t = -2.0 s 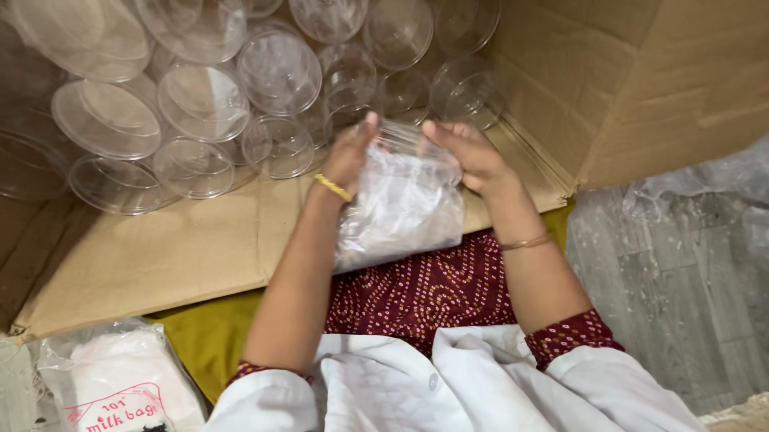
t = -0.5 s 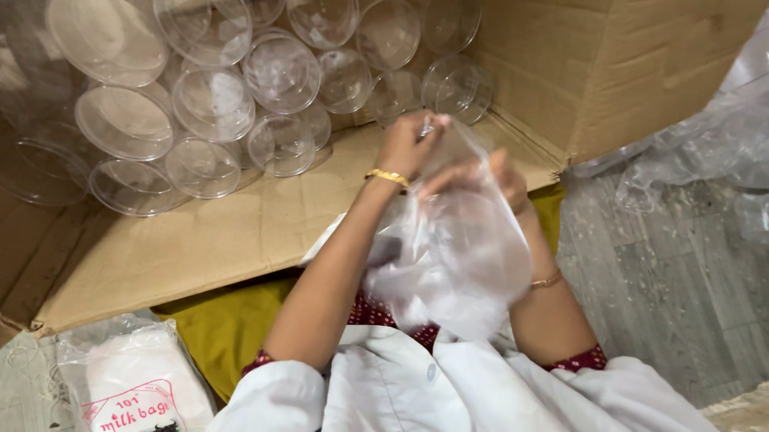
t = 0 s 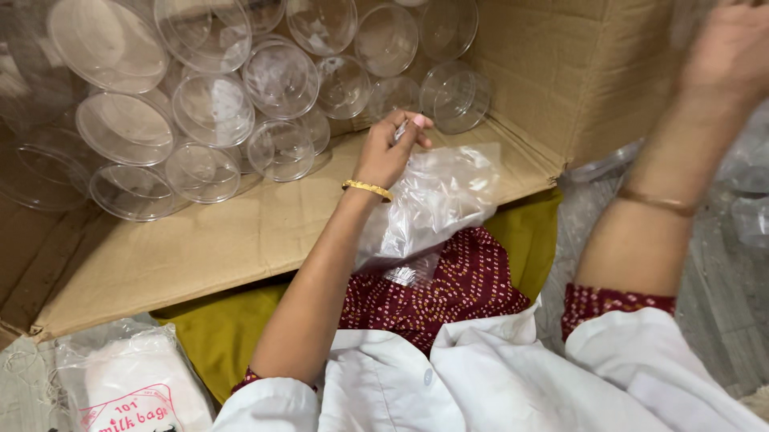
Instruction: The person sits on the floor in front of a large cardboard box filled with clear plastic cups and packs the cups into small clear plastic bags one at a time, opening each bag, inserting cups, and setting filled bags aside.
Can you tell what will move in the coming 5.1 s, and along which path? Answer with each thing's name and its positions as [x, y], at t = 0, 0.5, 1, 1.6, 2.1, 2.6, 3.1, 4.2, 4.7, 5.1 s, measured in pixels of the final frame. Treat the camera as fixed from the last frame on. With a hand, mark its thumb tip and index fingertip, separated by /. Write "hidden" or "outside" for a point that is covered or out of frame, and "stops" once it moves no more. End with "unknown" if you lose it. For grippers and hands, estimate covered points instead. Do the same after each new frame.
bunch of clear plastic bags: [421, 204] [417, 195] [403, 195] [393, 206] [379, 215] [376, 281] [395, 237] [315, 239] [340, 264] [338, 270]
clear plastic bag: hidden hidden [414, 172] [438, 159] [406, 169] [408, 212] hidden hidden hidden hidden
clear plastic bag: hidden hidden hidden hidden hidden hidden hidden [323, 202] [352, 203] [342, 194]
clear plastic cup: [454, 96] [454, 96] [454, 96] [454, 96] [421, 134] [408, 218] hidden hidden hidden hidden
clear plastic cup: hidden hidden hidden hidden hidden [337, 89] [337, 89] [337, 89] [345, 160] [350, 187]
left hand: [419, 119]/[426, 125] [400, 108]/[410, 110] [394, 117]/[403, 110] [413, 106]/[400, 119] [390, 107]/[398, 112] [404, 109]/[408, 117] [388, 131]/[392, 112] [247, 158]/[238, 161] [294, 154]/[305, 149] [298, 171]/[315, 167]
right hand: outside [436, 133]/[427, 127] [429, 127]/[426, 126] [493, 72]/[487, 70] [451, 94]/[442, 92] [427, 122]/[403, 152] outside [308, 112]/[304, 109] [353, 131]/[353, 132] [368, 154]/[357, 169]

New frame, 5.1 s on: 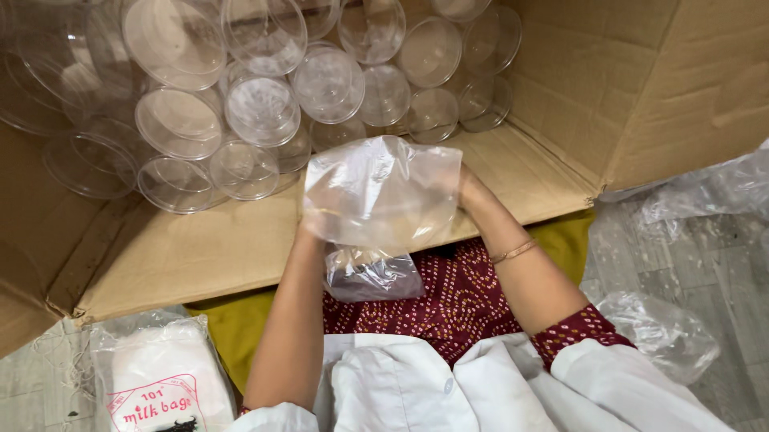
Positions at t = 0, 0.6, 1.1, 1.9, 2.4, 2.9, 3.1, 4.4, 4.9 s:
bunch of clear plastic bags: [373, 266] [430, 222] hidden hidden hidden hidden hidden hidden hidden
clear plastic bag: [382, 192] [639, 108] hidden hidden hidden hidden hidden hidden hidden
clear plastic bag: hidden hidden [439, 216] [385, 174] [374, 209] [384, 216] [380, 198] hidden hidden
clear plastic cup: [384, 186] [654, 94] hidden hidden hidden hidden hidden hidden hidden
clear plastic cup: hidden hidden hidden hidden [375, 97] [386, 134] [381, 150] hidden hidden
left hand: [340, 167]/[356, 164] [406, 133]/[413, 117] [426, 146]/[430, 123] [321, 128]/[324, 137] [318, 121]/[322, 116] [349, 126]/[355, 122] [349, 125]/[357, 123] [404, 164]/[414, 171] [398, 161]/[408, 168]
right hand: [412, 154]/[398, 167] [738, 68]/[711, 48] [627, 58]/[666, 30] [388, 78]/[384, 76] [386, 99]/[380, 95] [413, 125]/[401, 110] [394, 117]/[388, 119] outside outside

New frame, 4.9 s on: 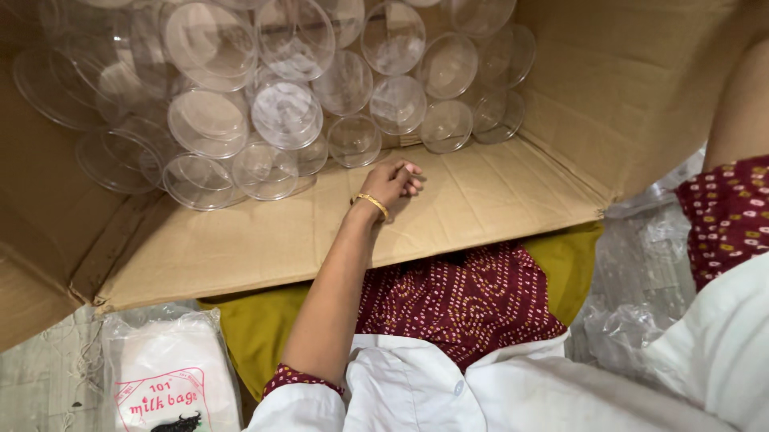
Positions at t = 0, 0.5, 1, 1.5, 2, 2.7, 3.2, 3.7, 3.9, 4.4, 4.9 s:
printed milk bags wrapper: [168, 378] [168, 378] [168, 378] [168, 378] [168, 378] [168, 378] [168, 378] [168, 378] [168, 378] [168, 378] outside
clear plastic cup: [446, 126] [446, 126] [446, 126] [443, 131] [426, 131] [452, 121] [457, 162] [405, 165] [403, 153] [428, 144] [428, 144]
clear plastic cup: hidden hidden hidden hidden hidden hidden [462, 122] [432, 92] [385, 108] hidden hidden
clear plastic cup: hidden hidden hidden hidden [153, 191] [204, 186] [296, 181] [298, 165] [302, 167] [309, 172] [309, 172]
left hand: [412, 164]/[422, 171] [222, 147]/[195, 126] [174, 156]/[118, 161] [160, 184]/[143, 168] [164, 171]/[106, 175] [193, 160]/[185, 148] [271, 167]/[258, 142] [302, 178]/[276, 138] [285, 175]/[277, 141] [187, 320]/[186, 329] [156, 391]/[155, 366]
right hand: outside outside [587, 6]/outside [447, 123]/[471, 88] [442, 135]/[467, 94] [444, 129]/[438, 99] [452, 140]/[463, 104] [437, 114]/[461, 54] [399, 140]/[406, 95] [436, 140]/[435, 126] [438, 146]/[431, 143]

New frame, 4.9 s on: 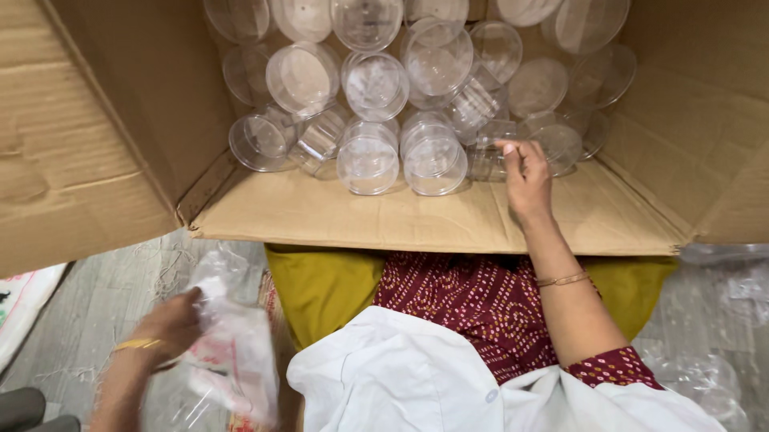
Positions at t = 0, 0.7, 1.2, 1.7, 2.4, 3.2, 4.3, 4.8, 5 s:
printed milk bags wrapper: [222, 354] [363, 255] [355, 258] [373, 264] [264, 344] [192, 262] stops
stack of white plastic bags: hidden hidden hidden [424, 220] [369, 225] [404, 241] [385, 268] [388, 244] [387, 243]
left hand: [199, 318]/[202, 297] [359, 186]/[338, 166] [360, 186]/[353, 185] [361, 243]/[354, 166] [220, 319]/[214, 299] [319, 279]/[327, 267] [358, 266]/[360, 248] [401, 195]/[411, 165] [413, 198]/[424, 155]
right hand: [508, 147]/[500, 143] [471, 188]/[459, 189] [432, 231]/[443, 221] [464, 196]/[464, 186] [445, 185]/[441, 180] [465, 186]/[457, 175] [435, 205]/[420, 192] [449, 192]/[433, 174] [445, 199]/[426, 182]

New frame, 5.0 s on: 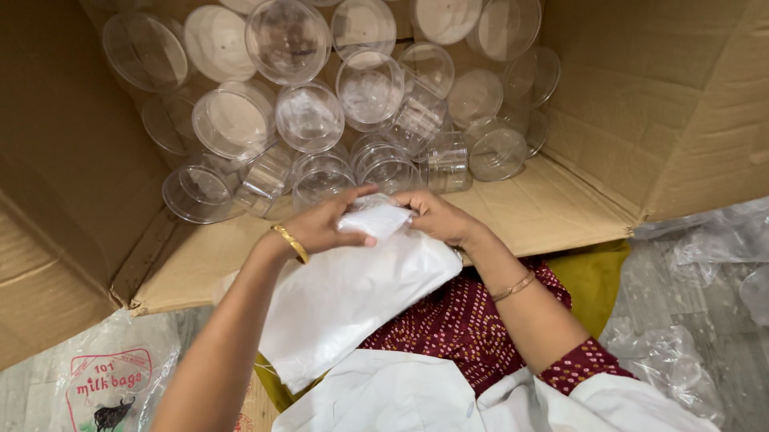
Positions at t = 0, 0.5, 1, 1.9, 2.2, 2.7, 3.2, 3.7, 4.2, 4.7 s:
stack of white plastic bags: [348, 288] [354, 282] [363, 289] [354, 291] [351, 300] [334, 283] [371, 330] [367, 336] [410, 274] [415, 271]
clear plastic bag: hidden hidden hidden hidden [389, 241] [390, 193] [390, 246] [471, 290] hidden hidden
left hand: [367, 239]/[371, 190] [372, 212]/[370, 183] [385, 226]/[379, 194] [365, 192]/[359, 190] [375, 213]/[379, 216] [358, 192]/[355, 173] [390, 250]/[387, 234] [427, 215]/[425, 209] [409, 170]/[423, 177] [414, 175]/[419, 174]
right hand: [400, 230]/[379, 216] [394, 228]/[384, 227] [387, 230]/[380, 226] [404, 195]/[393, 188] [423, 181]/[415, 182] [437, 166]/[436, 162] [468, 196]/[458, 206] [502, 215]/[445, 247] outside [440, 197]/[439, 188]

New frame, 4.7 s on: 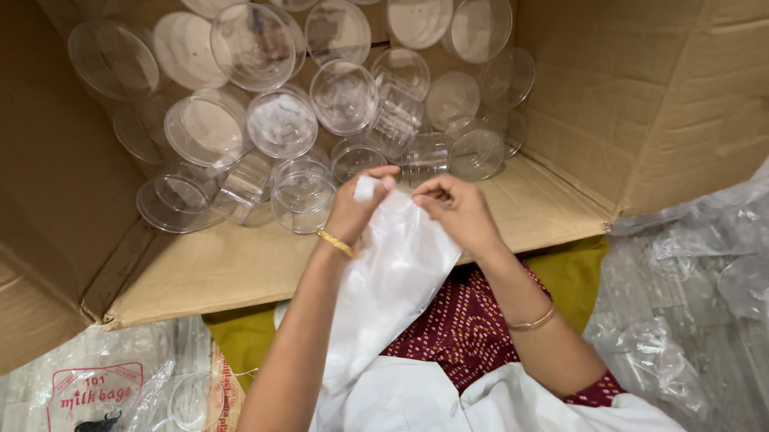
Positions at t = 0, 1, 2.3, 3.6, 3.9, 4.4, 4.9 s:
stack of white plastic bags: [390, 276] [393, 265] [417, 267] [395, 264] [394, 265] [399, 273] [399, 299]
clear plastic bag: hidden [417, 179] [713, 64] hidden hidden hidden hidden
clear plastic bag: hidden hidden hidden [421, 205] [427, 183] [433, 216] [440, 196]
clear plastic cup: [423, 160] [423, 160] [423, 160] [423, 160] [431, 169] [441, 181] [446, 202]
left hand: [387, 180]/[393, 179] [367, 148]/[359, 143] [417, 157]/[425, 167] [382, 159]/[391, 166] [401, 167]/[391, 157] [414, 178]/[418, 182] [422, 199]/[425, 195]
right hand: [413, 202]/[412, 192] [399, 75]/[400, 67] outside/[747, 1] [474, 164]/[468, 179] [471, 140]/[466, 133] [467, 173]/[462, 167] [481, 191]/[464, 184]

